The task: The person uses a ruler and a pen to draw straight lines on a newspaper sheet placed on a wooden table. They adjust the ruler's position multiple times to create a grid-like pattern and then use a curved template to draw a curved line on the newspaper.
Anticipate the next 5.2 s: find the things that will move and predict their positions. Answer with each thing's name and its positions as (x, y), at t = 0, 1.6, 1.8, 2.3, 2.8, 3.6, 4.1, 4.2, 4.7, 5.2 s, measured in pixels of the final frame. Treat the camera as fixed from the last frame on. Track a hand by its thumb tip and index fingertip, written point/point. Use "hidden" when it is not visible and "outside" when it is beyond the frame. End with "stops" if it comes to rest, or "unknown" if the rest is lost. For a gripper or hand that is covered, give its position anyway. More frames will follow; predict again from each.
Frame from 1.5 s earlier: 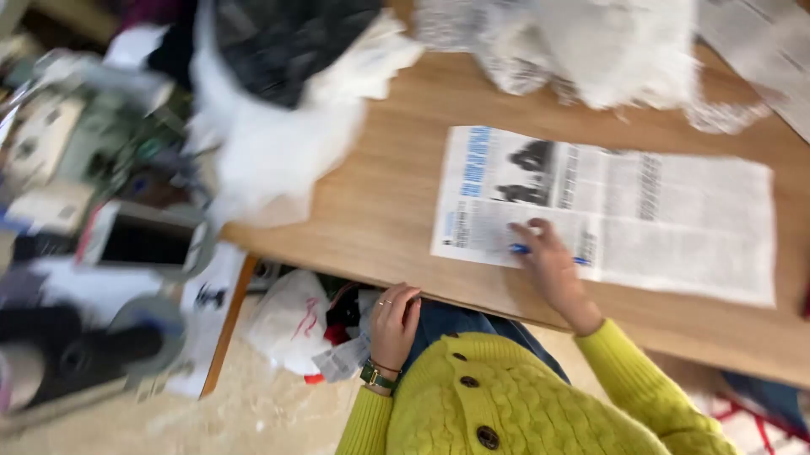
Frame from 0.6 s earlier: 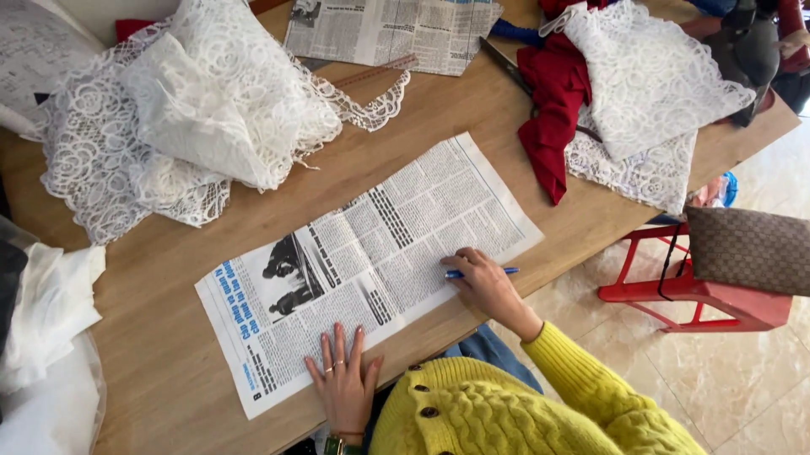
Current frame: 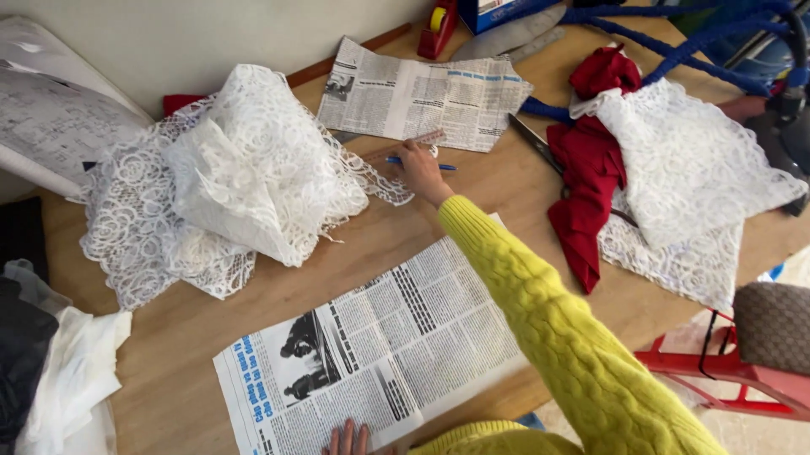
blue ballpoint pen: (421, 163) hidden (516, 400) outside (415, 427) (377, 428) (363, 437) (361, 439) stops
clear ruler with red markings: (373, 154) hidden (389, 306) (303, 417) (372, 398) (364, 406) (355, 416) stops
left hand: (392, 447)/(363, 416) outside/(353, 431) outside/(332, 423) outside outside/(312, 452) outside stops
right hand: (393, 167)/(395, 154) (610, 305)/(607, 291) (489, 390)/(486, 378) outside/(378, 447) (383, 431)/(379, 400) (346, 445)/(344, 424) outside/(330, 437) outside/(329, 439) stops

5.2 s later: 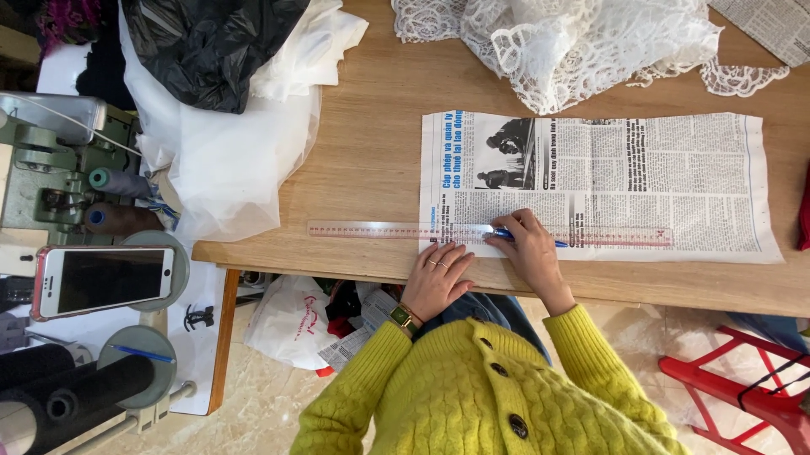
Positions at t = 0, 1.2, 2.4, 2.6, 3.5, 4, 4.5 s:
blue ballpoint pen: (528, 238) (721, 260) (680, 261) (680, 260) (658, 256) (578, 249) (573, 249)
left hand: (474, 282)/(475, 255) (641, 270)/(657, 244) (620, 274)/(621, 242) (618, 276)/(622, 243) (598, 273)/(594, 242) (552, 265)/(541, 240) (549, 263)/(541, 240)
right hand: (488, 240)/(495, 226) (697, 243)/(699, 246) (663, 247)/(661, 252) (663, 245)/(663, 249) (635, 247)/(634, 249) (559, 242)/(564, 242) (554, 244)/(559, 245)

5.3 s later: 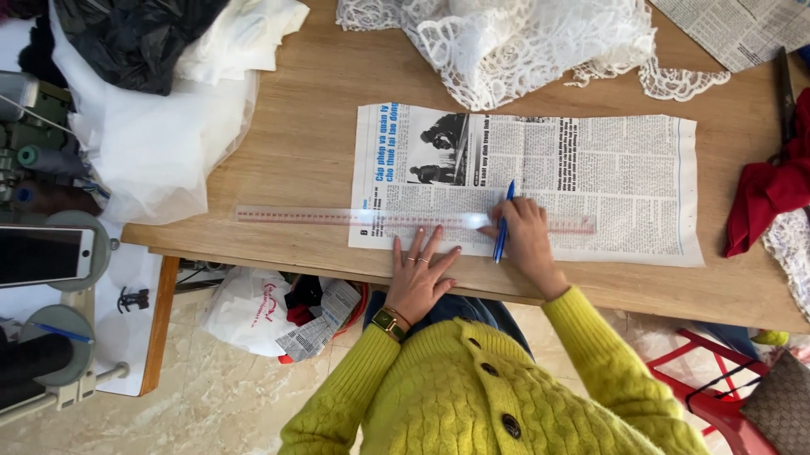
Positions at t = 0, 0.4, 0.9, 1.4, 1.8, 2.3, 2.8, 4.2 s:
blue ballpoint pen: (504, 222) (508, 143) (508, 151) (544, 145) (534, 144) (543, 142) (543, 142) (662, 153)
clear ruler with red markings: (415, 219) (426, 130) (422, 143) (432, 132) (434, 124) (439, 128) stops
left hand: (457, 281)/(460, 249) (448, 288)/(455, 257) (444, 197)/(433, 160) (453, 189)/(436, 151) (461, 196)/(440, 135) (464, 196)/(433, 131) (463, 197)/(432, 131) (461, 198)/(443, 137)
right hand: (479, 230)/(497, 219) (479, 147)/(503, 138) (478, 156)/(501, 146) (517, 146)/(535, 138) (509, 147)/(526, 141) (520, 145)/(536, 140) (520, 145)/(536, 139) (640, 137)/(642, 142)

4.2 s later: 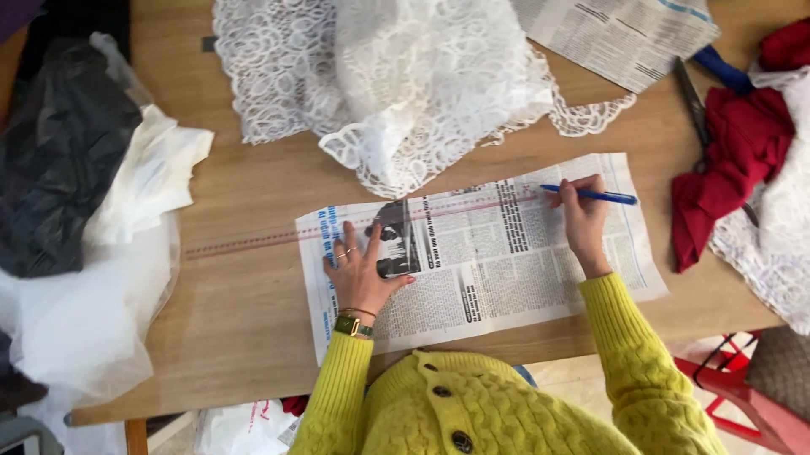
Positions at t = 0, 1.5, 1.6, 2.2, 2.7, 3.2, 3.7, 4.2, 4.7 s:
blue ballpoint pen: (590, 193) (580, 201) (589, 196) (556, 202) (557, 200) (493, 208) (457, 208) (455, 207) (507, 260)
left hand: (411, 281)/(377, 226) (520, 221)/(525, 199) (515, 225)/(518, 202) (501, 229)/(505, 203) (501, 230)/(505, 203) (440, 238)/(432, 216) (418, 241)/(406, 219) (419, 241)/(408, 220) (405, 231)/(401, 215)
right hand: (565, 181)/(568, 186) (564, 187)/(564, 198) (570, 185)/(567, 195) (535, 187)/(540, 199) (536, 188)/(539, 201) (467, 204)/(474, 206) (434, 203)/(442, 210) (432, 205)/(440, 212) (483, 250)/(485, 254)

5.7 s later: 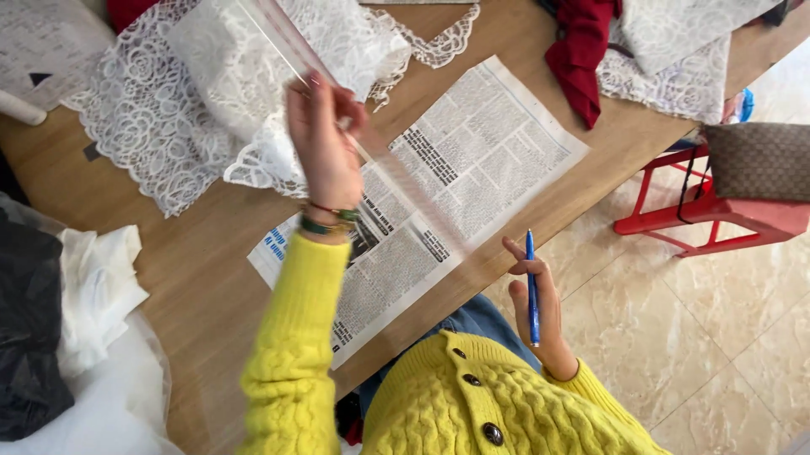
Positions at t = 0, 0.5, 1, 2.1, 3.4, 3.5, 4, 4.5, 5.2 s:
blue ballpoint pen: (532, 288) (586, 292) (581, 274) (580, 266) (556, 207) (556, 206) (554, 206) (555, 205) (552, 198)
clear ruler with red markings: (367, 145) (523, 233) (512, 220) (511, 212) (498, 195) stops
left hand: (328, 86)/(339, 98) (474, 176)/(437, 155) (472, 175)/(442, 143) (473, 172)/(441, 141) (485, 190)/(440, 142) stops
right hand: (519, 282)/(517, 276) (561, 275)/(584, 289) (558, 260)/(575, 269) (556, 255)/(573, 262) (534, 198)/(534, 196) (534, 199)/(533, 196) (534, 199)/(532, 193) (535, 198)/(533, 193) (531, 190)/(531, 188)

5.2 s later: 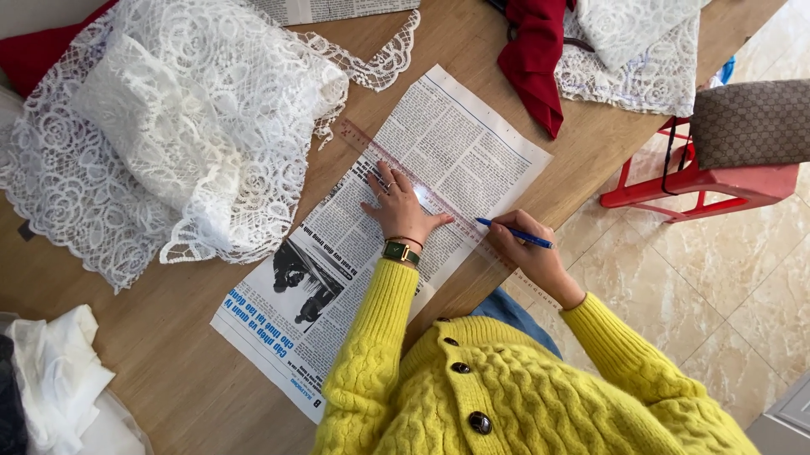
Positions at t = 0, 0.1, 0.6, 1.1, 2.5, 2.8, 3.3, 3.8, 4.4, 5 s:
blue ballpoint pen: (515, 233) (515, 233) (507, 232) (410, 149) (545, 306) (541, 306) (540, 298) (536, 299) (536, 297) (537, 292)
clear ruler with red markings: (461, 222) (461, 223) (461, 222) (462, 223) (467, 257) (470, 261) (467, 262) (463, 260) (460, 256) (455, 255)
left hand: (447, 221)/(395, 173) (447, 220)/(394, 174) (448, 219)/(395, 173) (450, 219)/(395, 173) (432, 229)/(388, 185) (424, 230)/(381, 189) stops
right hand: (492, 226)/(492, 222) (493, 226)/(493, 223) (482, 226)/(484, 224) (390, 157)/(397, 156) (517, 298)/(535, 305) (515, 300)/(532, 305) (513, 295)/(530, 299) (509, 298)/(525, 302) (509, 297)/(525, 302) (516, 290)/(520, 282)

